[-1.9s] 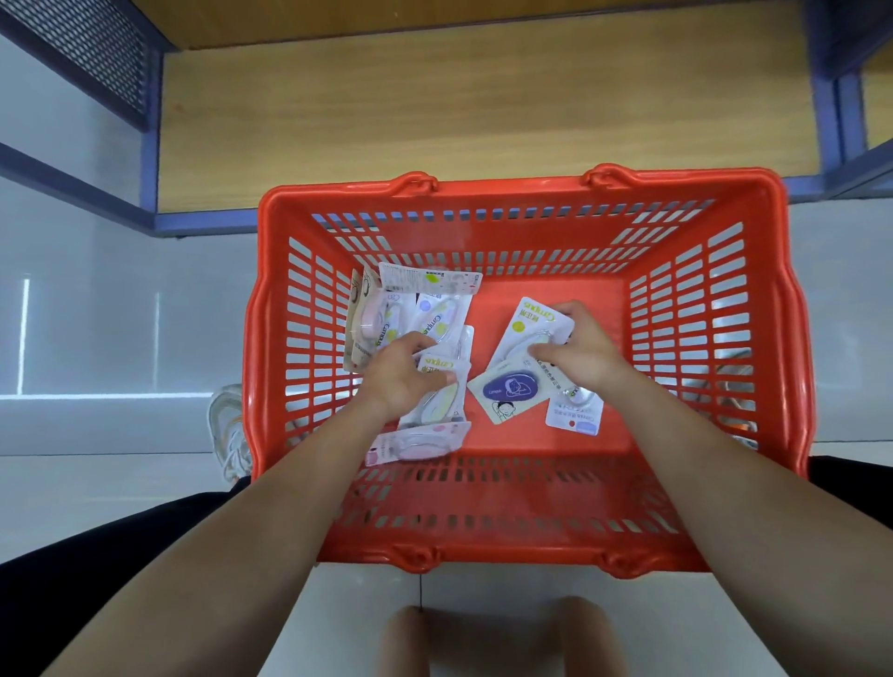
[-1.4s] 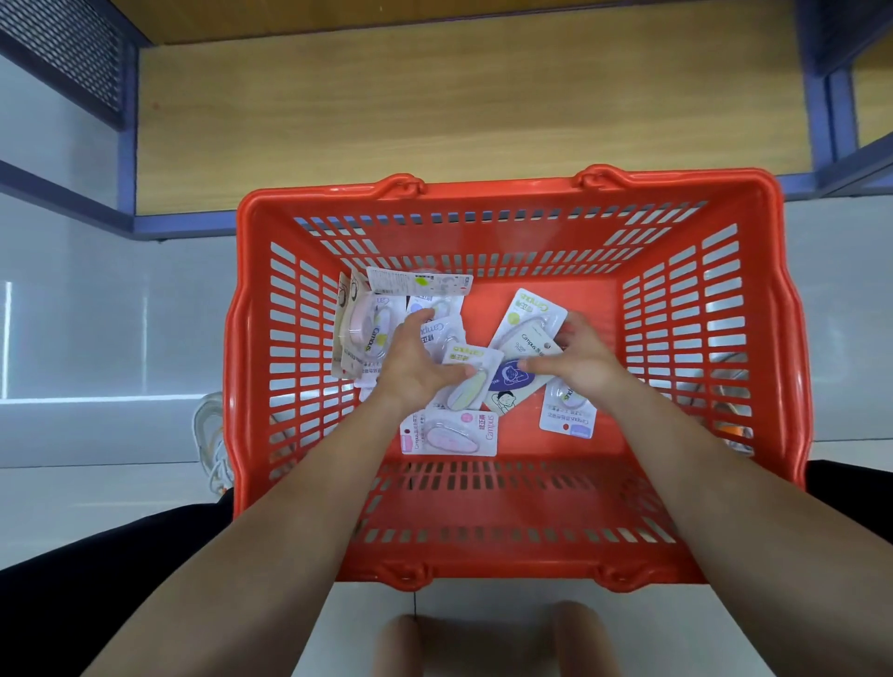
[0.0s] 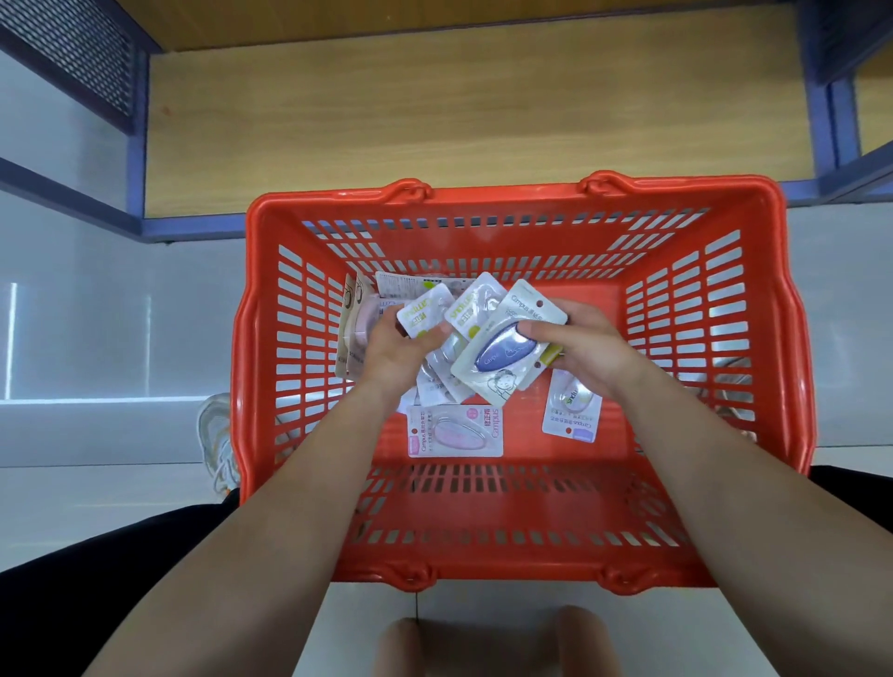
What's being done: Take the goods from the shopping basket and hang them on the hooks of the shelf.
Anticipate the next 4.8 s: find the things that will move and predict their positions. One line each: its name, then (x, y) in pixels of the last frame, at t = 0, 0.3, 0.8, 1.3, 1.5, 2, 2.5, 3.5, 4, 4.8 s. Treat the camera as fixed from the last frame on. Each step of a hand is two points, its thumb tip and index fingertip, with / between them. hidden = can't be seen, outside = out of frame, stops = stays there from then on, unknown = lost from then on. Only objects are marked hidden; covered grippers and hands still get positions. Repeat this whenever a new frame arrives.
dark purple correction tape on cream card: (505, 346) (503, 353) (485, 364) (531, 364) (520, 367) (577, 299) (767, 119) outside outside hidden
yellow-green correction tape pack: (474, 313) (468, 321) (450, 322) (443, 329) (448, 318) (479, 327) (307, 5) hidden hidden hidden
left hand: (448, 326)/(429, 317) (447, 327)/(427, 315) (468, 331)/(434, 310) (440, 308)/(409, 302) (445, 294)/(409, 286) (472, 318)/(421, 267) (303, 78)/(274, 42) outside outside unknown
right hand: (516, 330)/(514, 317) (516, 339)/(514, 326) (497, 349)/(505, 336) (521, 348)/(526, 337) (517, 335)/(517, 341) (526, 338)/(561, 282) (809, 122)/(857, 51) outside outside unknown

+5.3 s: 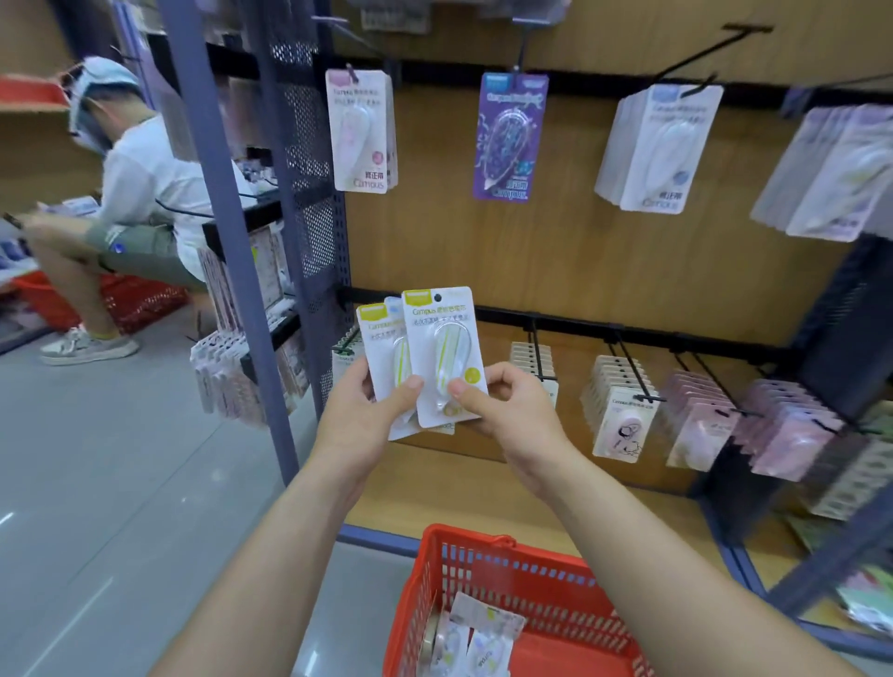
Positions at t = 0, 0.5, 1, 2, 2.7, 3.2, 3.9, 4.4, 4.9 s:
yellow-green correction tape pack: (445, 355) (607, 342) outside outside outside hidden hidden hidden hidden
yellow-green correction tape pack: (386, 363) (568, 342) outside outside outside outside outside stops
light blue correction tape pack: hidden hidden hidden outside (824, 256) (844, 236) (702, 137) (684, 138) (699, 117)
left hand: (420, 380)/(413, 350) (564, 369)/(541, 326) (809, 303)/(778, 269) (880, 278)/(835, 250) (836, 256)/(812, 236) (854, 239)/(835, 217) (707, 135)/(684, 108) (695, 119)/(663, 105) (647, 321)/(629, 293)
right hand: (449, 385)/(466, 387) (602, 380)/(608, 364) outside outside outside outside (758, 225)/(757, 232) (737, 236)/(737, 241) (703, 325)/(705, 327)

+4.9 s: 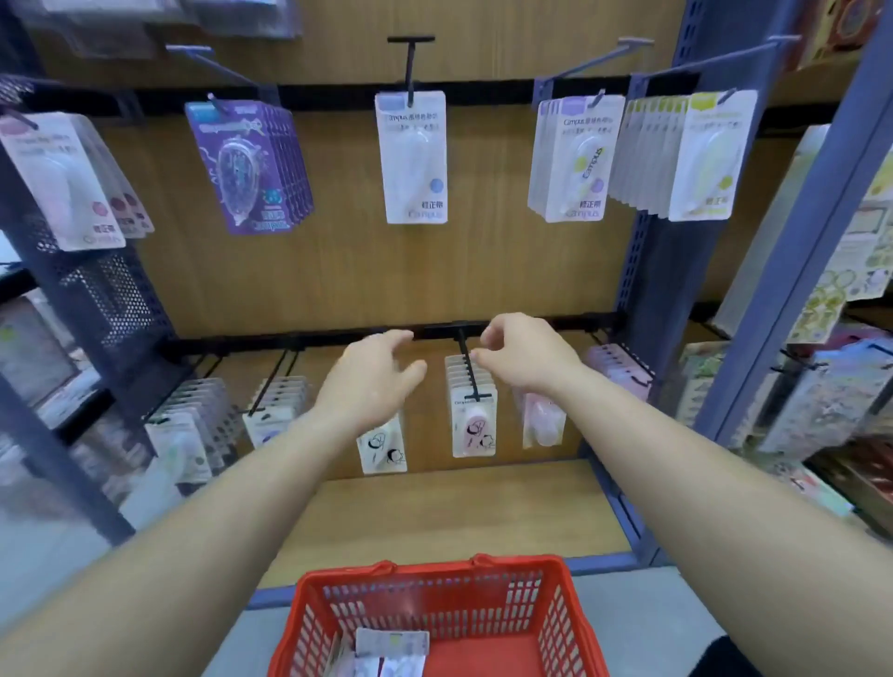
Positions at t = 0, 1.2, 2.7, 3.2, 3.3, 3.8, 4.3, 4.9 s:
lavender correction tape pack: hidden outside outside outside outside outside outside (448, 647)
lavender correction tape pack: hidden outside outside outside outside outside outside (407, 649)
lavender correction tape pack: (392, 642) (392, 642) (392, 642) (392, 642) (400, 650) (405, 675) outside (371, 675)
left hand: (422, 358)/(410, 330) outside outside outside/(382, 663) outside/(381, 667) outside outside (406, 647)/(393, 632)
right hand: (473, 351)/(481, 350) outside outside outside outside outside outside (440, 647)/(428, 617)

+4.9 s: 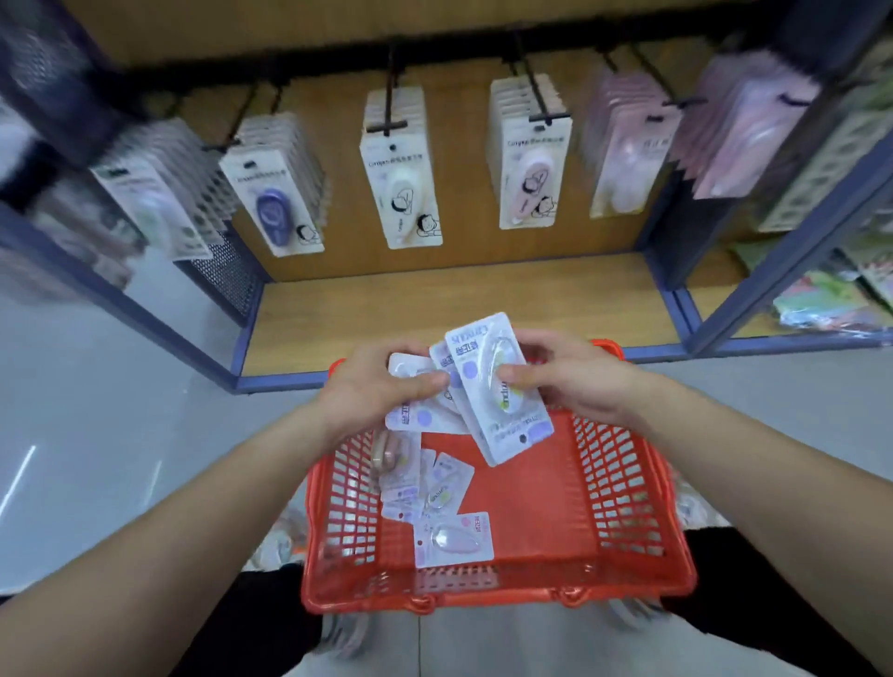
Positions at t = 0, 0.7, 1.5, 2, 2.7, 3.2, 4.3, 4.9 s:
lavender correction tape pack: (498, 384) (436, 351) (451, 245) (444, 196) (554, 39) hidden hidden hidden
lavender correction tape pack: (455, 384) hidden hidden (387, 157) (436, 64) outside outside outside
lavender correction tape pack: (423, 398) hidden hidden (334, 135) outside hidden hidden outside
left hand: (454, 381)/(437, 368) (410, 311)/(401, 310) (436, 271)/(428, 243) (401, 177)/(377, 153) (451, 60)/(397, 29) outside unknown
right hand: (493, 383)/(477, 357) (436, 360)/(484, 283) (470, 240)/(460, 227) (471, 209)/(444, 172) (533, 73)/(587, 19) unknown

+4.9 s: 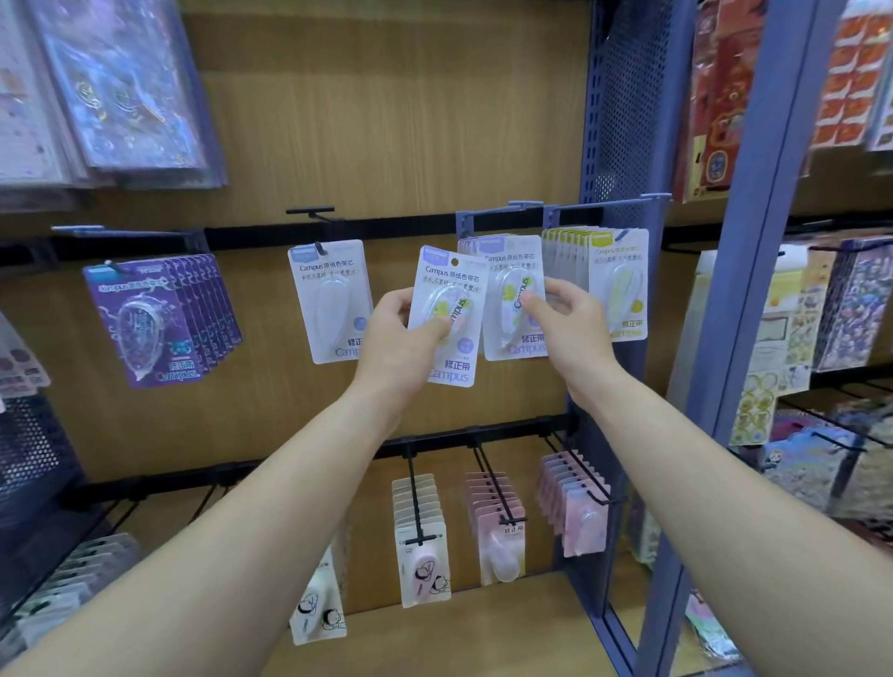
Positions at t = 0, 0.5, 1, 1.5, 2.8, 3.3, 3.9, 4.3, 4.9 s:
lavender correction tape pack: (448, 315) (440, 319) (491, 282) (492, 290) hidden hidden hidden hidden hidden
left hand: (442, 315)/(431, 293) (434, 319)/(424, 296) (487, 283)/(481, 258) (489, 286)/(486, 266) outside outside outside outside outside
right hand: (527, 291)/(521, 281) (522, 282)/(519, 278) (552, 303)/(561, 300) (544, 333)/(554, 324) outside outside outside outside outside

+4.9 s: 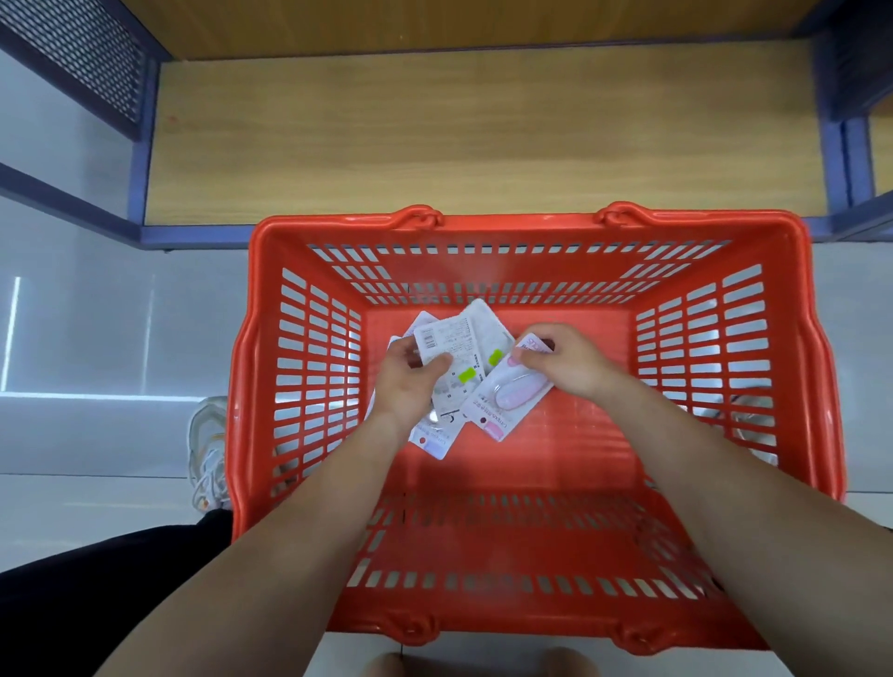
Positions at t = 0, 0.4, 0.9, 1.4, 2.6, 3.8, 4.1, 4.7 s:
pink correction tape on white card: (511, 389) (500, 400) (492, 404) (518, 396) (564, 374) hidden hidden hidden
pink correction tape on cream cartoon card: (483, 339) (484, 350) (476, 341) (431, 329) (511, 399) hidden hidden hidden
white correction tape on cream cartoon card: (451, 360) (458, 358) (468, 366) (446, 356) hidden hidden hidden hidden
left hand: (445, 360)/(439, 350) (451, 357)/(448, 349) (465, 369)/(437, 352) (447, 348)/(434, 333) (513, 388)/(488, 360) unknown
right hand: (509, 357)/(509, 365) (510, 375)/(508, 378) (505, 375)/(505, 380) (525, 364)/(525, 373) (521, 376)/(527, 363) unknown

